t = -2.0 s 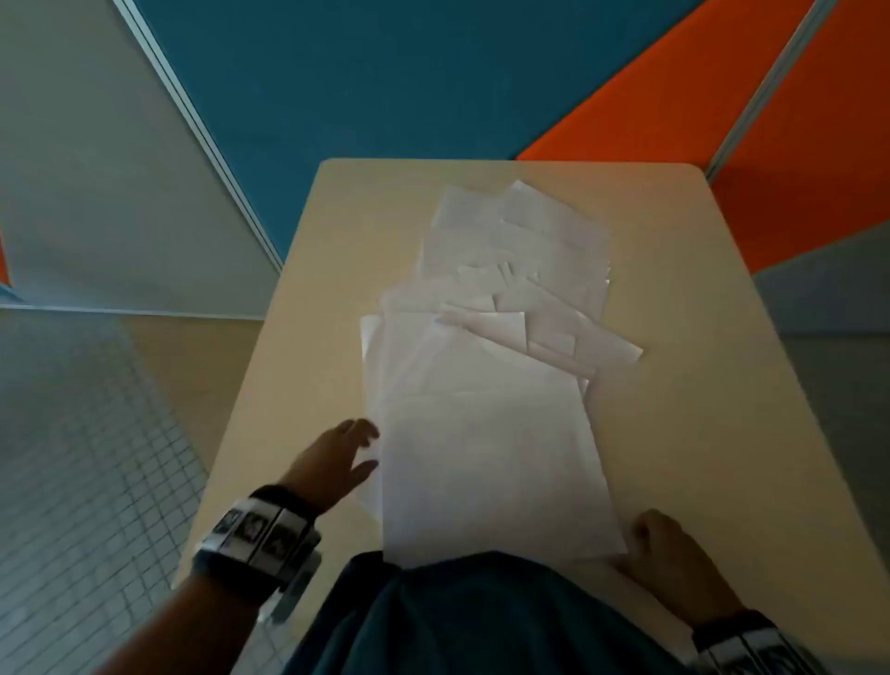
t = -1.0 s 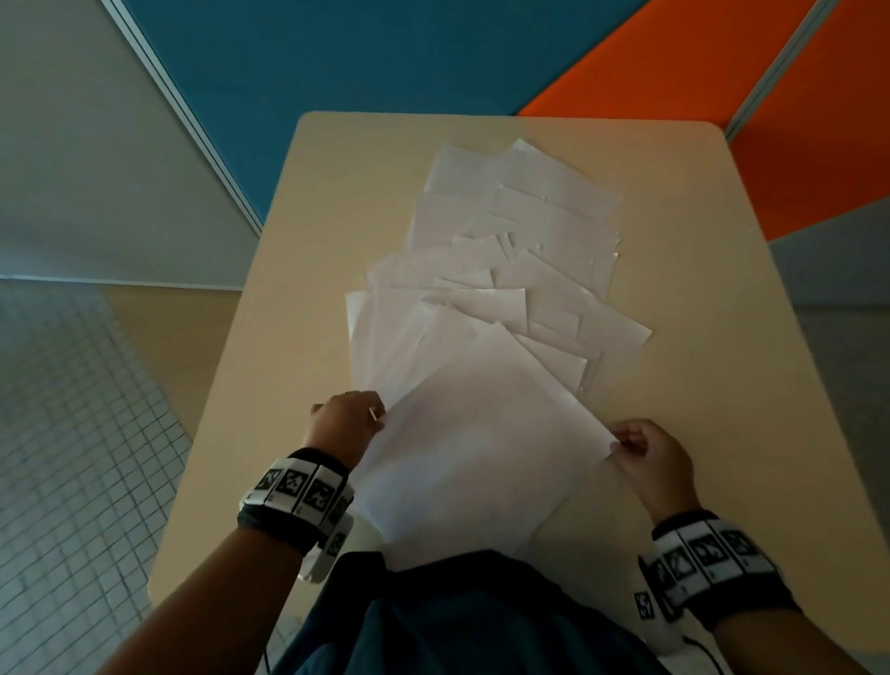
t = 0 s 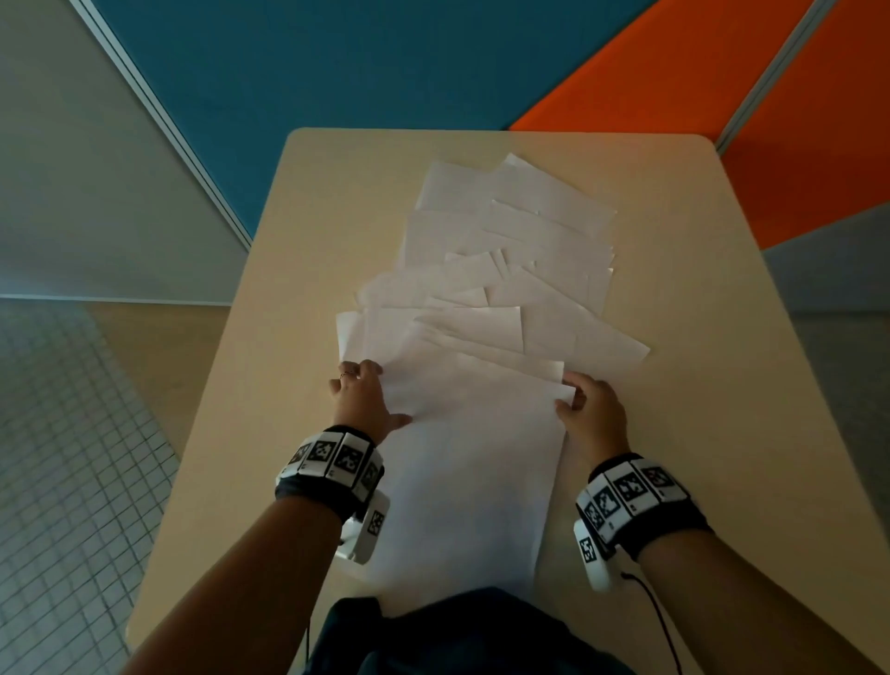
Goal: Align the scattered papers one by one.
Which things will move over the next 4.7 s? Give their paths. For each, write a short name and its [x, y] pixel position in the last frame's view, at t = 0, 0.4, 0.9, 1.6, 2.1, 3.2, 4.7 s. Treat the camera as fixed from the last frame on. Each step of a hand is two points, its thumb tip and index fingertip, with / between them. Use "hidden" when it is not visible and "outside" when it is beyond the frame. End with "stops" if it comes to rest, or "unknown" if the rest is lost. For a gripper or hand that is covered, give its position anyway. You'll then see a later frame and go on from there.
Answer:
left hand: [411, 416]/[375, 372] [402, 406]/[369, 366] [364, 354]/[347, 349] [359, 348]/[349, 345] [367, 337]/[366, 337] [362, 341]/[357, 340] [373, 342]/[369, 338]
right hand: [555, 402]/[559, 378] [558, 388]/[563, 364] [576, 393]/[577, 377] [566, 372]/[577, 361] [535, 341]/[540, 319] [618, 364]/[643, 353] [576, 370]/[591, 348]

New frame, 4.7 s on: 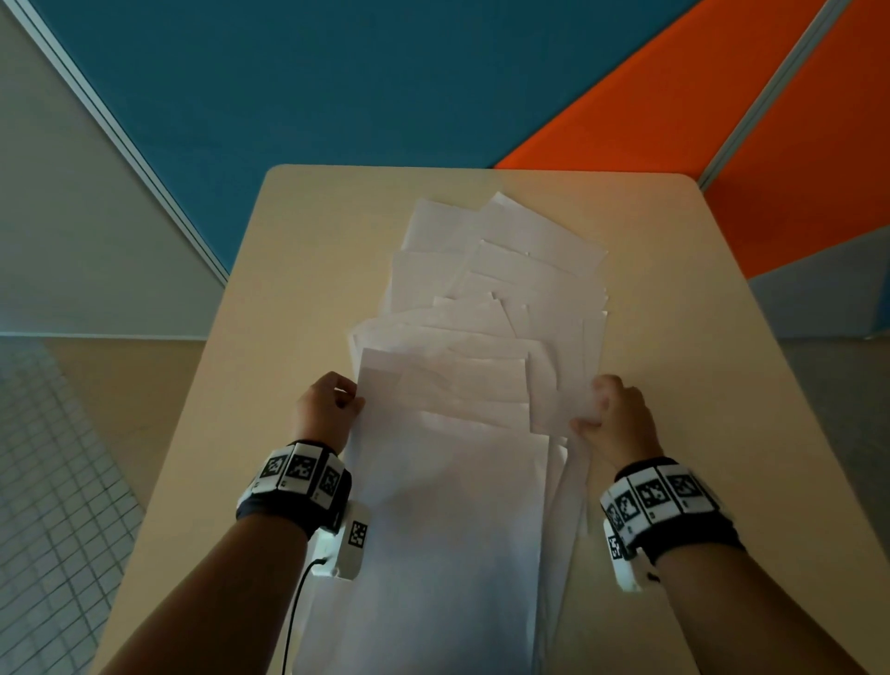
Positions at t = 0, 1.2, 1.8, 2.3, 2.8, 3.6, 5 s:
pile of white paper sheets: [466, 431] [461, 419] [464, 401] [476, 395] [483, 384] [477, 382] [477, 375]
left hand: [357, 397]/[353, 391] [356, 390]/[360, 378] [356, 351]/[336, 347] [375, 323]/[374, 328] [394, 334]/[387, 331] [392, 336]/[380, 317] [395, 321]/[378, 303]
right hand: [575, 423]/[590, 398] [538, 361]/[540, 357] [564, 360]/[593, 338] [564, 361]/[587, 343] [584, 340]/[601, 326] [568, 335]/[581, 314] [586, 316]/[605, 310]

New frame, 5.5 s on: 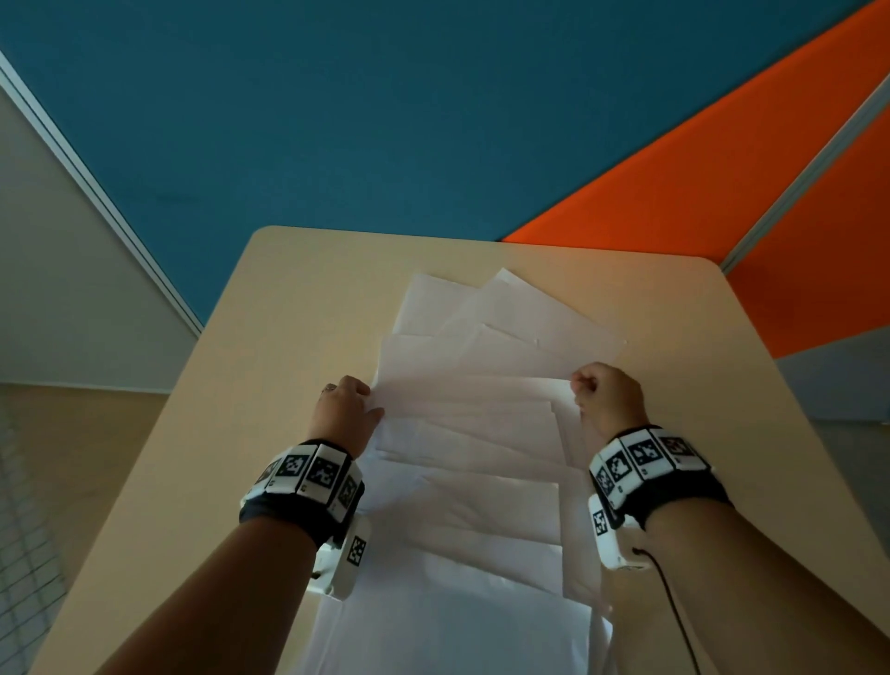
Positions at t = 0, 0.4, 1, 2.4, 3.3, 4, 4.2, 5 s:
pile of white paper sheets: [478, 479] [476, 473] [477, 464] [461, 508] [452, 581] [446, 609] [446, 613] [455, 546]
left hand: [378, 407]/[363, 391] [381, 403]/[365, 382] [390, 396]/[371, 371] [346, 488]/[318, 471] [344, 596]/[313, 547] outside/[296, 653] outside/[288, 638] [371, 487]/[322, 458]
right hand: [577, 383]/[573, 384] [606, 396]/[620, 382] [571, 364]/[580, 350] [564, 481]/[594, 485] [602, 604]/[632, 588] outside outside [576, 507]/[590, 505]

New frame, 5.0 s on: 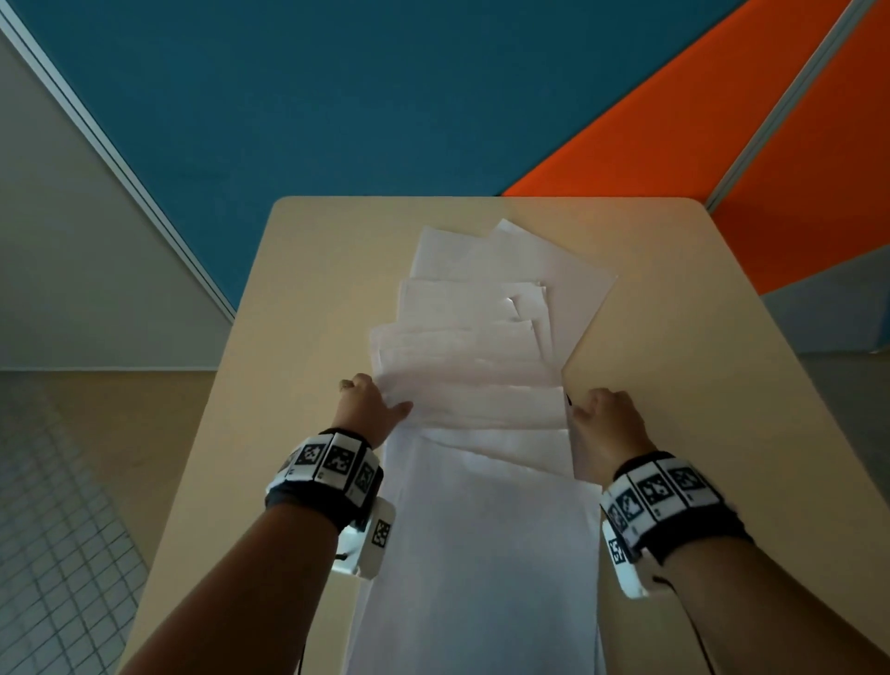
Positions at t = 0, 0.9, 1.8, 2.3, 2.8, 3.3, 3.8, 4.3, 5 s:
pile of white paper sheets: [481, 445] [483, 364] [483, 356] [481, 357] [477, 353] [472, 354] [474, 373] [478, 406] [478, 453]
left hand: [408, 402]/[363, 386] [407, 313]/[375, 303] [408, 314]/[384, 287] [401, 316]/[387, 293] [405, 313]/[390, 292] [415, 314]/[389, 296] [409, 334]/[381, 328] [391, 392]/[370, 378] [396, 464]/[366, 439]
right hand: [579, 408]/[592, 408] [562, 310]/[587, 305] [537, 288]/[562, 270] [532, 291]/[559, 282] [537, 259]/[541, 265] [510, 266]/[524, 262] [532, 314]/[554, 321] [570, 376]/[577, 398] [581, 433]/[583, 454]

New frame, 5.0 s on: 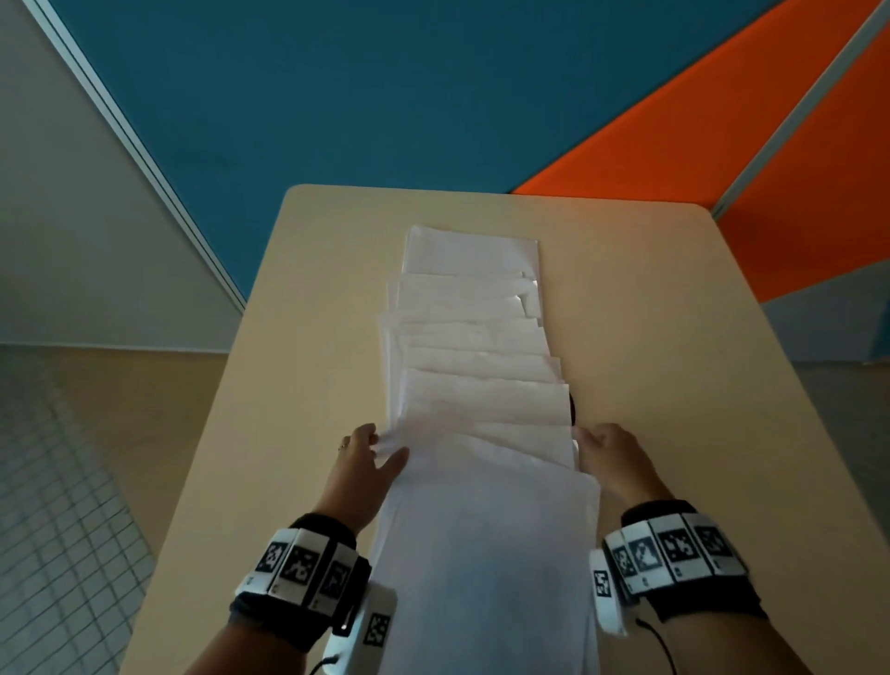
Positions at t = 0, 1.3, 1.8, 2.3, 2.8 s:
pile of white paper sheets: [481, 443] [484, 489] [481, 476] [476, 455] [479, 457]
left hand: [403, 449]/[374, 424] [417, 528]/[376, 490] [417, 488]/[382, 456] [414, 433]/[378, 410] [417, 412]/[381, 390]
right hand: [580, 428]/[581, 448] [573, 539]/[587, 517] [575, 521]/[591, 490] [529, 527]/[541, 456] outside/[459, 655]

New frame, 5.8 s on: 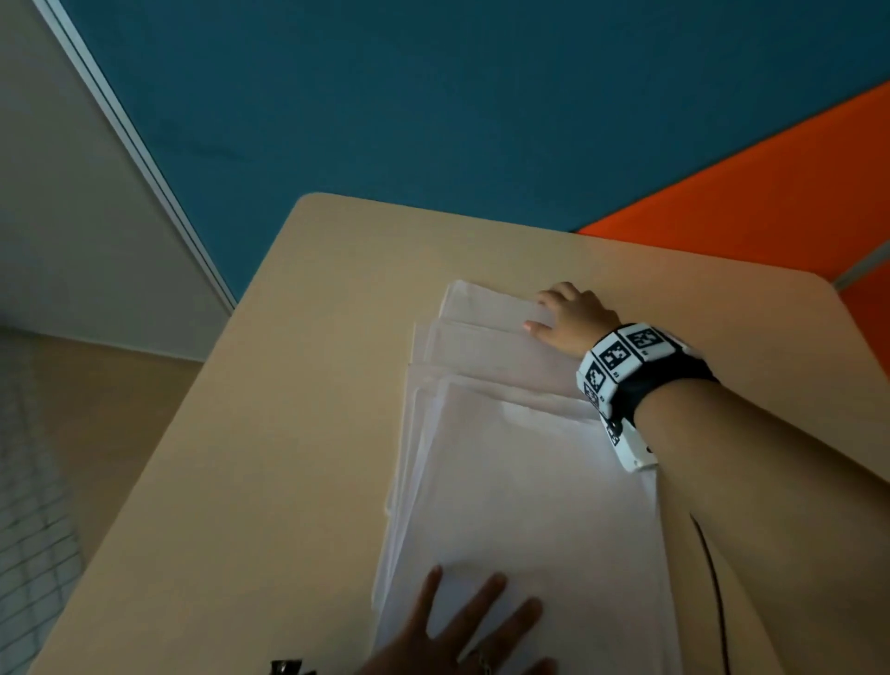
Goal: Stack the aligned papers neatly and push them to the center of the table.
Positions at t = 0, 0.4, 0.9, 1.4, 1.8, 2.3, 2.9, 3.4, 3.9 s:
pile of white paper sheets: hidden [532, 516] [531, 549] [523, 567] [525, 597] [523, 592] [518, 588] [519, 591] [517, 611]

